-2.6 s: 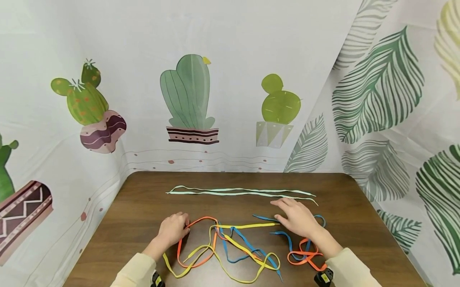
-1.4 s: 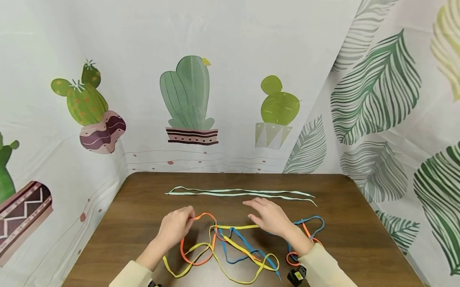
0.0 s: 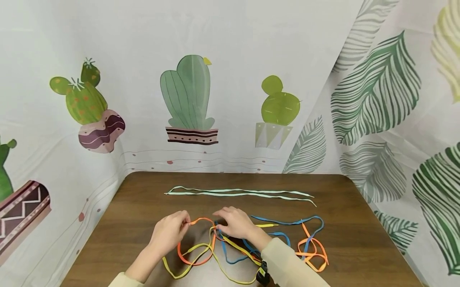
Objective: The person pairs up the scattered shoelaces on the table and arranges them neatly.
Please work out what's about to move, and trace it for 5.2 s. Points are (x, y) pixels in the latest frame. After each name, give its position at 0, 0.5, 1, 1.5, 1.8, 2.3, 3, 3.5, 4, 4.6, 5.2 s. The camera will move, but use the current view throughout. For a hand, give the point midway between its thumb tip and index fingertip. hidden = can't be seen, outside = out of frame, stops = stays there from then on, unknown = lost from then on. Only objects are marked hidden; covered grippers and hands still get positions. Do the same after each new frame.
orange shoelace: (197, 221) (197, 223) (194, 222) (191, 221) (189, 220) (190, 217) (193, 213) (197, 210) (205, 208) (215, 207) (225, 204)
left hand: (189, 226) (189, 226) (182, 225) (173, 222) (167, 219) (160, 215) (151, 214) (146, 213) (142, 216) (142, 214) (146, 209)
right hand: (216, 222) (214, 227) (214, 225) (216, 226) (219, 224) (226, 224) (240, 218) (254, 211) (273, 205) (293, 202) (307, 202)

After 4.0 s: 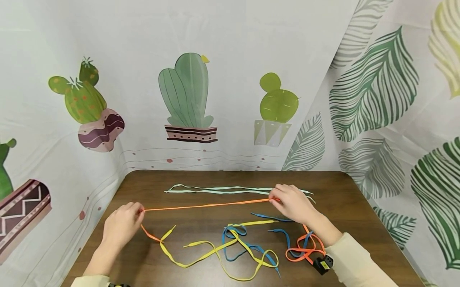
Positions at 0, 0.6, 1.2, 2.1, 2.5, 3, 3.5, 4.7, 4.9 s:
orange shoelace: (204, 206) (215, 204) (225, 202) (235, 197) (236, 194) (237, 195) stops
left hand: (142, 214) (142, 212) (146, 206) (155, 196) (158, 191) (161, 191) (165, 194) stops
right hand: (272, 202) (292, 198) (306, 198) (318, 197) stops

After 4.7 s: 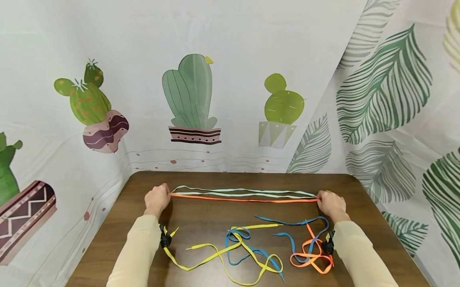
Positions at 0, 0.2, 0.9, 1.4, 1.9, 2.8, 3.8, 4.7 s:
left hand: (168, 195) (168, 194) (170, 198) (169, 199) (169, 196) (182, 199) (202, 212) (216, 218)
right hand: (322, 202) (322, 201) (323, 202) (324, 199) (324, 201) (327, 220) (324, 245) (330, 230)

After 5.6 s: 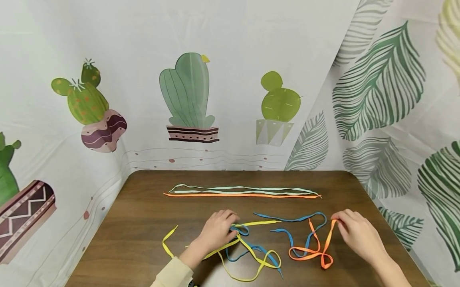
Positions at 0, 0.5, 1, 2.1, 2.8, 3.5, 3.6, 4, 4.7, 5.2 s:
orange shoelace: (316, 253) (317, 253) (317, 253) (320, 252) (325, 253) (319, 235) (316, 231) (309, 223) (297, 219) (284, 215)
left hand: (240, 226) (263, 234) (291, 251) (296, 262) (299, 251) (274, 236) (271, 234) (255, 230) (229, 224) (207, 219)
right hand: (338, 223) (347, 224) (349, 223) (350, 224) (362, 221) (375, 219) (376, 218) (381, 217) (375, 216) (369, 213)

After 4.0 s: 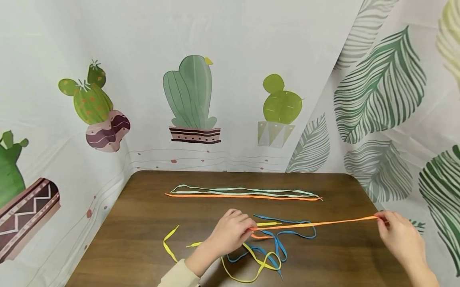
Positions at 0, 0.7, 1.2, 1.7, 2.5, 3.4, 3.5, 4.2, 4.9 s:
orange shoelace: (309, 225) (298, 220) (285, 216) (271, 214) (256, 207) (249, 198) (248, 198) (247, 200) (245, 200)
left hand: (256, 231) (230, 225) (208, 220) (187, 214) (167, 207) (163, 195) (163, 194) (166, 193) (170, 193)
right hand: (382, 220) (376, 219) (370, 216) (362, 215) (350, 209) (338, 201) (337, 201) (329, 199) (326, 199)

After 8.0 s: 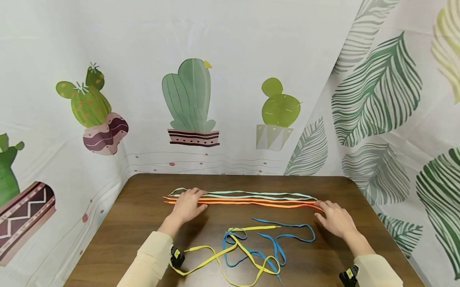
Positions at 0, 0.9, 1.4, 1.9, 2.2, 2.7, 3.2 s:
blue shoelace: (290, 235) (290, 235) (290, 235) (290, 235) (286, 235) (283, 235) (278, 236)
left hand: (208, 200) (245, 208) (257, 218) (264, 222) stops
right hand: (318, 210) (307, 221) (300, 226) (296, 228) (292, 230) (288, 230) (282, 232)

